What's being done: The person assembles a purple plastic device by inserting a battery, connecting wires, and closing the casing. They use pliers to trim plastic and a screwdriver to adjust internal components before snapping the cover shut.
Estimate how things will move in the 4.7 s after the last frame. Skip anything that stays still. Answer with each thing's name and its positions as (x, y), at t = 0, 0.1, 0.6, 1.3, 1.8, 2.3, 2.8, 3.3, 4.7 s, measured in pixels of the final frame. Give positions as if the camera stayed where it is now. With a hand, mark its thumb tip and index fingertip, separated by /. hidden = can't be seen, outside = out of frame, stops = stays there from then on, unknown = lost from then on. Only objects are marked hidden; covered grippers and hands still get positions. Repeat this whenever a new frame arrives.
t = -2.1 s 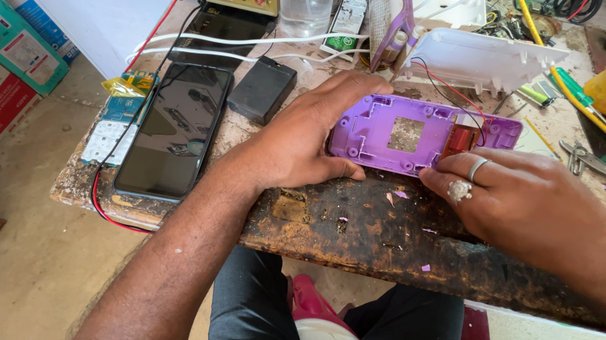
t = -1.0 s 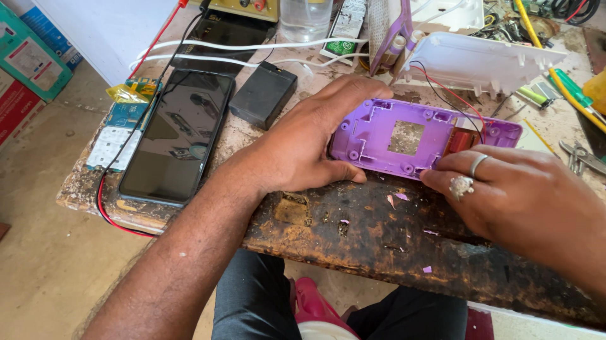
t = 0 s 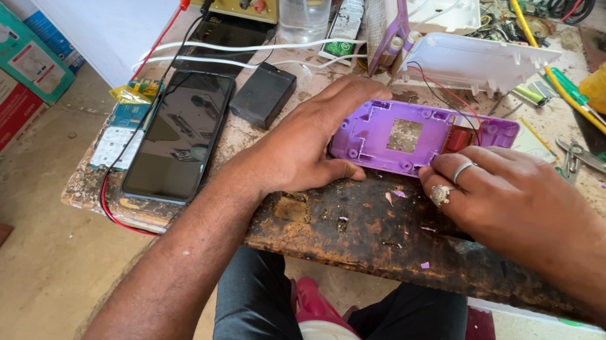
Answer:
purple plastic base casing: (423, 140) (422, 140) (421, 138) (404, 140) (397, 147) (385, 147) (388, 146) (394, 148) (382, 173)
flat white battery with yellow edge: (532, 142) (532, 142) (532, 142) (532, 142) (532, 142) (519, 154) outside (570, 135) (407, 138)
left hand: (365, 181)/(392, 87) (365, 180)/(392, 87) (364, 176)/(391, 83) (355, 176)/(368, 86) (354, 186)/(356, 84) (339, 173)/(355, 83) (343, 177)/(357, 103) (354, 185)/(369, 101) (361, 190)/(338, 96)
right hand: (451, 197)/(429, 176) (450, 193)/(429, 171) (439, 180)/(437, 170) (489, 216)/(480, 200) (513, 172)/(522, 131) (496, 188)/(487, 127) (585, 127)/(590, 112) (481, 83)/(487, 45) (404, 188)/(390, 122)

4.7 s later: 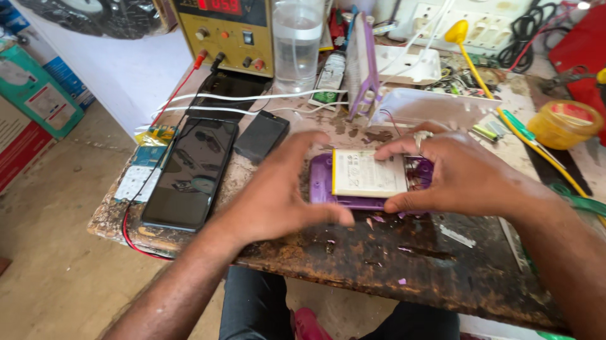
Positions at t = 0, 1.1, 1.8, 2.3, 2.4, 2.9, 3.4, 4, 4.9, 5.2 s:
purple plastic base casing: (367, 200) (379, 190) (372, 192) (375, 190) (376, 189) (357, 198) stops
flat white battery with yellow edge: (369, 174) (368, 186) (355, 188) (361, 189) (361, 189) (359, 178) (378, 149) (474, 106) (439, 136) (402, 157)
left hand: (348, 215)/(326, 134) (345, 236)/(343, 172) (346, 235)/(334, 177) (340, 194)/(303, 188) (342, 195)/(304, 189) (340, 172)/(330, 175) (369, 117)/(372, 117) (389, 193)/(391, 161) (376, 190)/(359, 137) (333, 242)/(295, 146)
right hand: (387, 213)/(373, 155) (413, 196)/(402, 158) (396, 237)/(394, 147) (413, 174)/(411, 160) (429, 162)/(426, 151) (423, 176)/(416, 155) (416, 167)/(410, 123) (451, 129)/(471, 119) (433, 170)/(433, 93) (399, 199)/(411, 120)

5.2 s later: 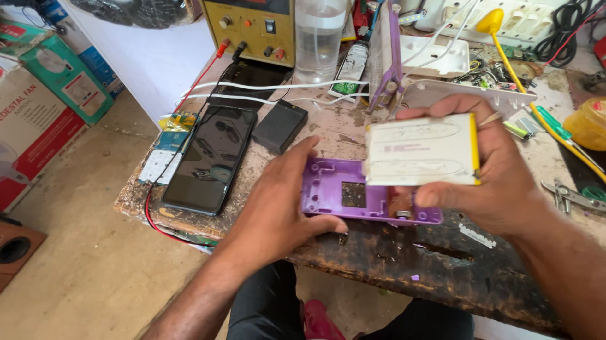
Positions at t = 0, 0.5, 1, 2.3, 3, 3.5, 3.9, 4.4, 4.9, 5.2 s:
purple plastic base casing: (371, 195) (346, 191) (397, 202) (392, 203) (392, 203) (392, 203) (392, 203) (391, 192) stops
flat white battery with yellow edge: (422, 151) (398, 177) (397, 174) (367, 149) (366, 159) (362, 157) (349, 163) (349, 182) (360, 182) (362, 185)
left hand: (346, 236)/(312, 138) (375, 240)/(359, 147) (380, 243)/(366, 148) (373, 193)/(373, 113) (370, 190)/(376, 130) (367, 175)/(371, 118) (354, 183)/(338, 113) (348, 220)/(354, 144) (361, 217)/(366, 150) (361, 217)/(361, 159)
right hand: (416, 195)/(434, 114) (407, 209)/(403, 142) (434, 143)/(449, 136) (427, 153)/(410, 156) (400, 193)/(391, 182) (409, 157)/(399, 177) (413, 219)/(419, 119) (415, 245)/(419, 137) (417, 250)/(421, 130) (416, 251)/(421, 131)

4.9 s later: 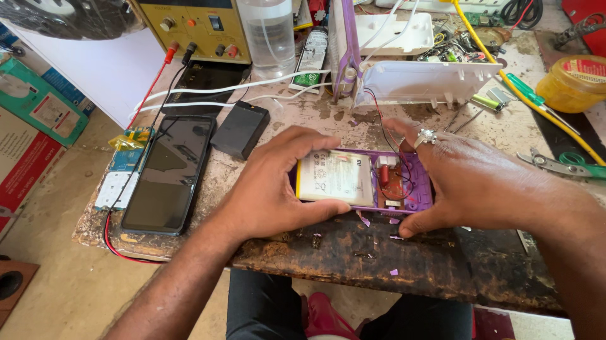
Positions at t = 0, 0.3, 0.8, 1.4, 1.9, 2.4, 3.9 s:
purple plastic base casing: (371, 181) (371, 182) (365, 184) (360, 187) (368, 184) (364, 183) (353, 172)
flat white battery with yellow edge: (334, 177) (337, 180) (341, 182) (353, 186) (357, 181) (360, 183) (340, 172)
white lamp cover with hinged purple LED panel: (390, 79) (390, 79) (390, 79) (390, 79) (390, 79) (390, 79) (344, 91)
left hand: (342, 211)/(339, 142) (342, 211)/(335, 152) (335, 230)/(325, 160) (341, 240)/(322, 156) (343, 221)/(327, 174) (337, 201)/(330, 168) (321, 75)/(279, 11)
right hand: (405, 236)/(395, 113) (404, 238)/(397, 114) (407, 239)/(394, 118) (389, 211)/(375, 190) (393, 207)/(384, 180) (397, 202)/(387, 180) (495, 98)/(520, 13)

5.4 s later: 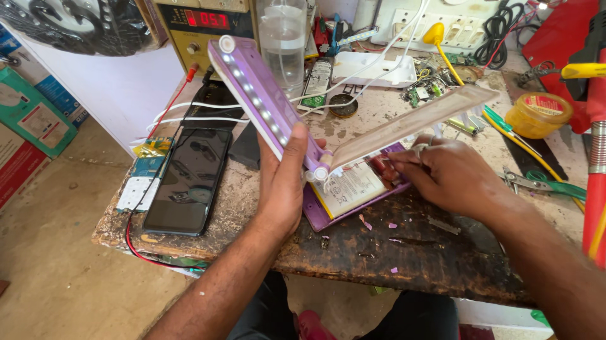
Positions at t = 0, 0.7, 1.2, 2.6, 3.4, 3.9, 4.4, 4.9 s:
purple plastic base casing: (358, 189) (358, 189) (358, 189) (359, 208) (371, 196) (384, 203) (379, 204) (373, 208)
flat white battery with yellow edge: (347, 187) (347, 187) (347, 187) (347, 187) (347, 187) (347, 187) (368, 196) (368, 203)
white lamp cover with hinged purple LED panel: (331, 156) (332, 178) (324, 180) (344, 171) (357, 155) (363, 157) (361, 161) (359, 168)
left hand: (297, 128)/(289, 114) (323, 170)/(276, 124) (341, 223)/(282, 143) (326, 218)/(295, 108) (371, 227)/(312, 173) (370, 212)/(337, 185) (360, 212)/(349, 197) (347, 220)/(348, 205)
right hand: (402, 168)/(393, 156) (423, 200)/(413, 93) (394, 223)/(360, 132) (377, 213)/(353, 165) (388, 190)/(383, 130) (398, 190)/(387, 133) (395, 200)/(384, 146) (392, 212)/(379, 164)

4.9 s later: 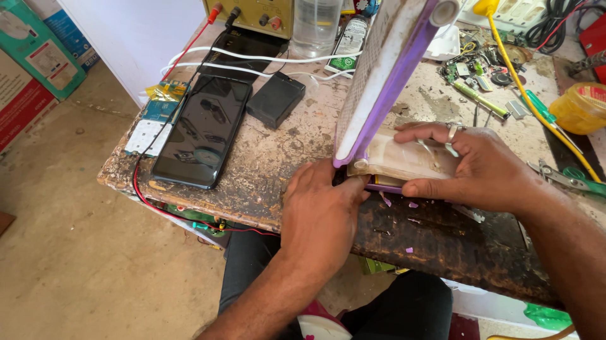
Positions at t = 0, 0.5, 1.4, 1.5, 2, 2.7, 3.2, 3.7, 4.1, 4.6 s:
purple plastic base casing: (388, 188) (384, 185) (374, 197) (377, 198) (449, 130) (460, 126) (481, 121) (485, 123) (481, 120) (434, 135)
flat white battery with yellow edge: (386, 180) (384, 178) hidden hidden hidden hidden hidden hidden hidden (462, 119)
white lamp cover with hinged purple LED panel: (379, 144) (375, 142) (363, 153) (363, 153) (509, 35) (554, 75) (583, 85) (589, 86) (589, 88) (545, 93)
left hand: (360, 196)/(363, 181) (358, 202)/(359, 174) (354, 209)/(334, 101) (350, 209)/(333, 100) (469, 117)/(443, 43) (478, 142)/(457, 42) (516, 159)/(489, 44) (511, 169)/(494, 48) (499, 171)/(503, 65) (451, 179)/(468, 87)
right hand: (407, 194)/(400, 143) (403, 198)/(398, 141) (387, 220)/(374, 150) (388, 220)/(375, 151) (450, 146)/(478, 65) (468, 156)/(502, 92) (516, 167)/(508, 143) (525, 165)/(517, 137) (510, 161)/(517, 107) (472, 170)/(489, 108)

